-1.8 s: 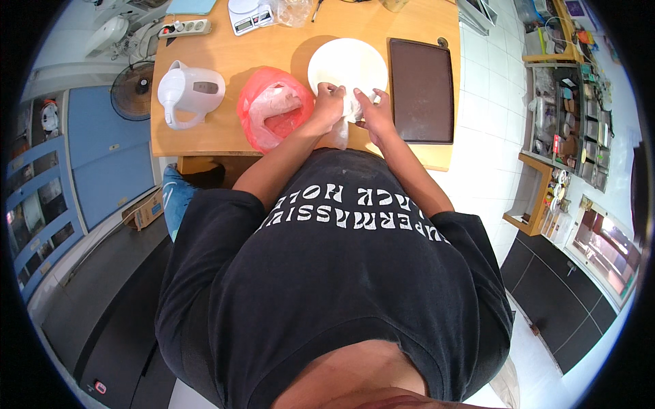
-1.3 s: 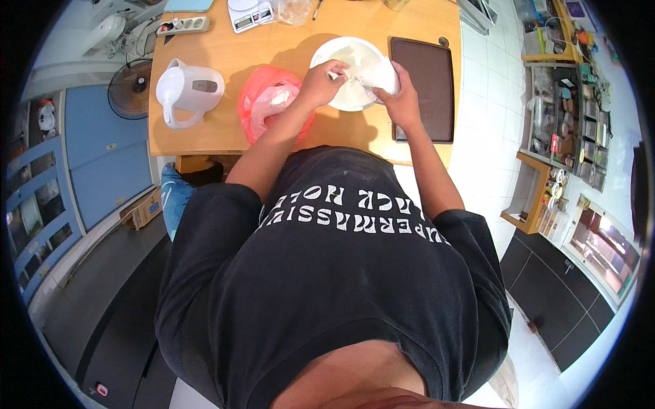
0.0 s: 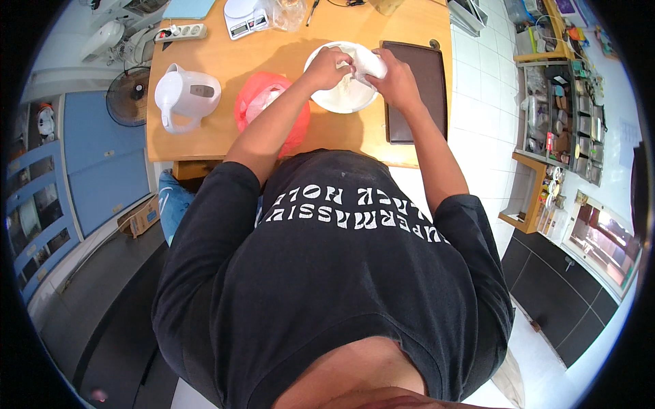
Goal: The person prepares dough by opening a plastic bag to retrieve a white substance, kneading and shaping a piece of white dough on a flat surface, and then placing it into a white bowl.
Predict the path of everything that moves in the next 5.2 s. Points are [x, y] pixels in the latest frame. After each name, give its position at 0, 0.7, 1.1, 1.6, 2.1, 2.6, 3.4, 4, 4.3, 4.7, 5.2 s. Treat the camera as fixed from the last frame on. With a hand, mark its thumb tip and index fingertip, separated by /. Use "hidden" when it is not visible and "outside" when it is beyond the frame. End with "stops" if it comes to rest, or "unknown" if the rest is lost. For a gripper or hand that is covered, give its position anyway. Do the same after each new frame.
small clear plastic bag of white powder: [369, 64] [375, 61] [378, 63] [376, 64] [378, 64] [377, 65] [387, 74] [366, 88] [348, 91] [346, 84] [347, 86]
left hand: [350, 72]/[349, 68] [353, 75]/[351, 67] [357, 78]/[356, 69] [356, 78]/[354, 71] [354, 79]/[353, 73] [353, 78]/[353, 72] [335, 60]/[334, 57] [363, 83]/[358, 81] [349, 82]/[341, 71] [343, 88]/[342, 74] [346, 99]/[343, 73]
right hand: [368, 80]/[375, 54] [370, 77]/[382, 49] [372, 77]/[386, 50] [370, 78]/[383, 53] [371, 78]/[382, 54] [370, 77]/[380, 55] [381, 79]/[395, 69] [378, 85]/[360, 82] [366, 87]/[358, 89] [361, 78]/[362, 72] [368, 73]/[367, 71]

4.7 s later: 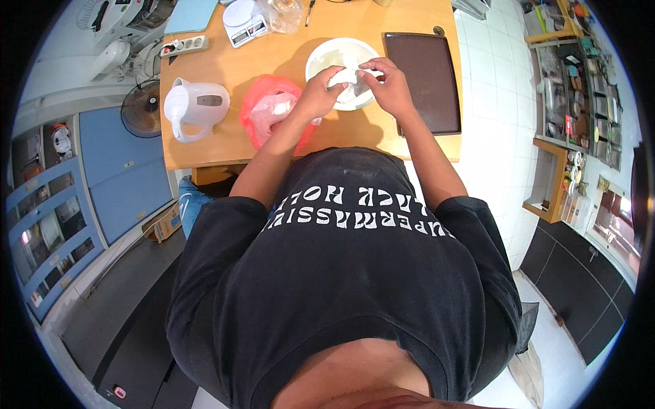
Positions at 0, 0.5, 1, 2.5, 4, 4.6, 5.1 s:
small clear plastic bag of white powder: [348, 81] [348, 82] [348, 79] [354, 89] [350, 105] stops
left hand: [345, 85]/[344, 71] [349, 96]/[345, 70] [342, 88]/[348, 66] [349, 71]/[349, 71] [347, 87]/[345, 94] stops
right hand: [362, 73]/[363, 67] [367, 67]/[367, 66] [366, 64]/[367, 65] [364, 73]/[365, 74] [353, 84]/[351, 90] stops

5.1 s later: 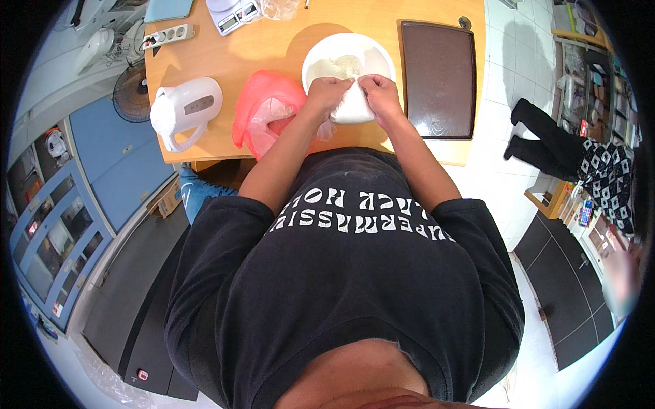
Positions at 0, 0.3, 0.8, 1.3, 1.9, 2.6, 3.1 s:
right hand: [358, 79]/[355, 82] [359, 80]/[355, 83] [361, 80]/[357, 85] [359, 80]/[357, 90] [359, 84]/[359, 96] [365, 84]/[362, 91] [370, 88]/[369, 84]

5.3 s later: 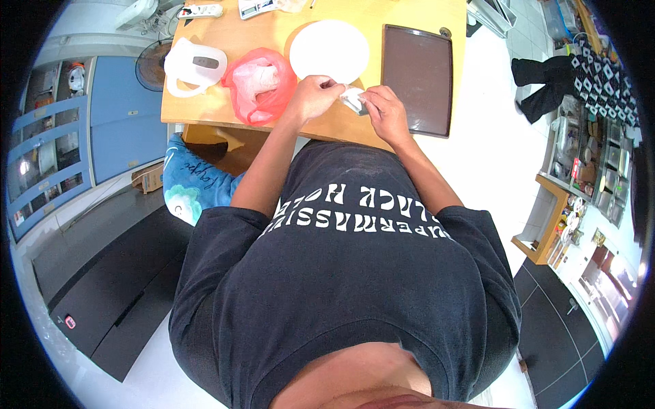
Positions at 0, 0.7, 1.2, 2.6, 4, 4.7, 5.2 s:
small clear plastic bag of white powder: [352, 99] [357, 99] [357, 105] [363, 107] [366, 111] [352, 84] [328, 86]
left hand: [342, 90]/[338, 91] [349, 94]/[348, 95] [356, 105]/[357, 109] [358, 105]/[358, 109] [360, 123]/[361, 104] [355, 98]/[352, 71] [327, 68]/[335, 75]
right hand: [366, 103]/[363, 97] [370, 103]/[367, 98] [367, 114]/[368, 109] [375, 117]/[377, 113] [379, 117]/[380, 115] [362, 58]/[362, 65] [341, 74]/[343, 81]

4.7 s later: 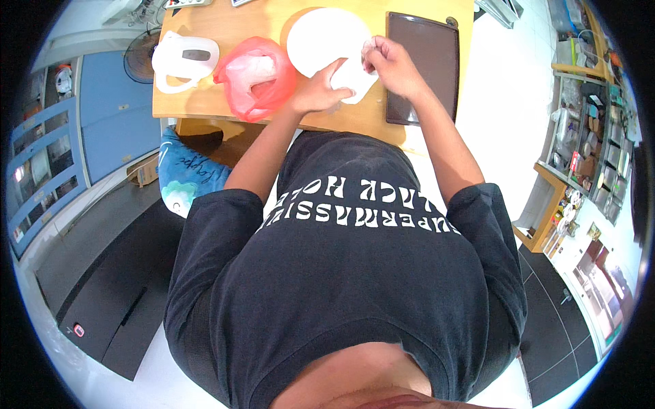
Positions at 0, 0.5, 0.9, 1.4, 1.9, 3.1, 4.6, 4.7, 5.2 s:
small clear plastic bag of white powder: [353, 79] [327, 79] [322, 77] [325, 81] [330, 85] [330, 75] [329, 74] [333, 77] [328, 74]
left hand: [356, 93]/[352, 64] [326, 61]/[334, 66] [325, 57]/[330, 70] [328, 64]/[329, 76] [333, 71]/[335, 78] [330, 52]/[329, 64] [330, 55]/[327, 61] stops
right hand: [364, 51]/[364, 58] [340, 67]/[342, 72] [333, 67]/[334, 81] [336, 67]/[331, 80] [339, 66]/[335, 76] [344, 53]/[344, 63] [342, 52]/[342, 58] stops

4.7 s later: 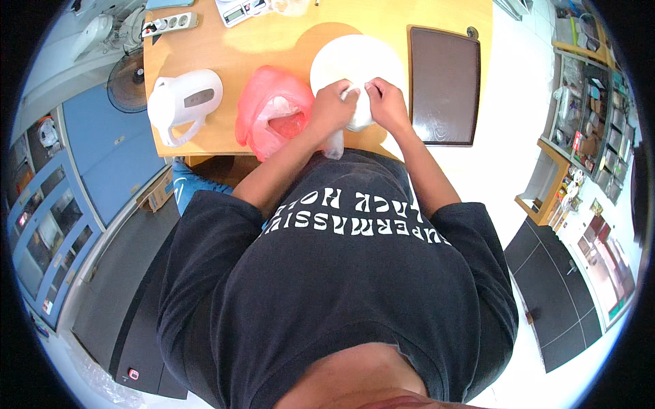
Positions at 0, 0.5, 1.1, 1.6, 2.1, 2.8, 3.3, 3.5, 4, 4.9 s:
small clear plastic bag of white powder: [359, 110] [354, 107] [352, 106] [352, 105] [356, 110] [363, 98] [384, 75] [378, 66] [374, 58] [383, 54]
left hand: [356, 91]/[351, 93] [353, 88]/[351, 87] [351, 86]/[349, 85] [347, 84]/[345, 82] [357, 89]/[358, 90] [359, 86]/[361, 82] [347, 79]/[341, 66] [358, 78]/[359, 68] [369, 73]/[368, 55] [369, 66]/[371, 49]
right hand: [368, 86]/[367, 89] [365, 85]/[366, 87] [363, 85]/[365, 88] [358, 89]/[362, 90] [365, 92]/[366, 89] [365, 85]/[379, 78] [386, 87]/[405, 53] [380, 86]/[384, 46] [382, 79]/[375, 43] [395, 71]/[396, 47]

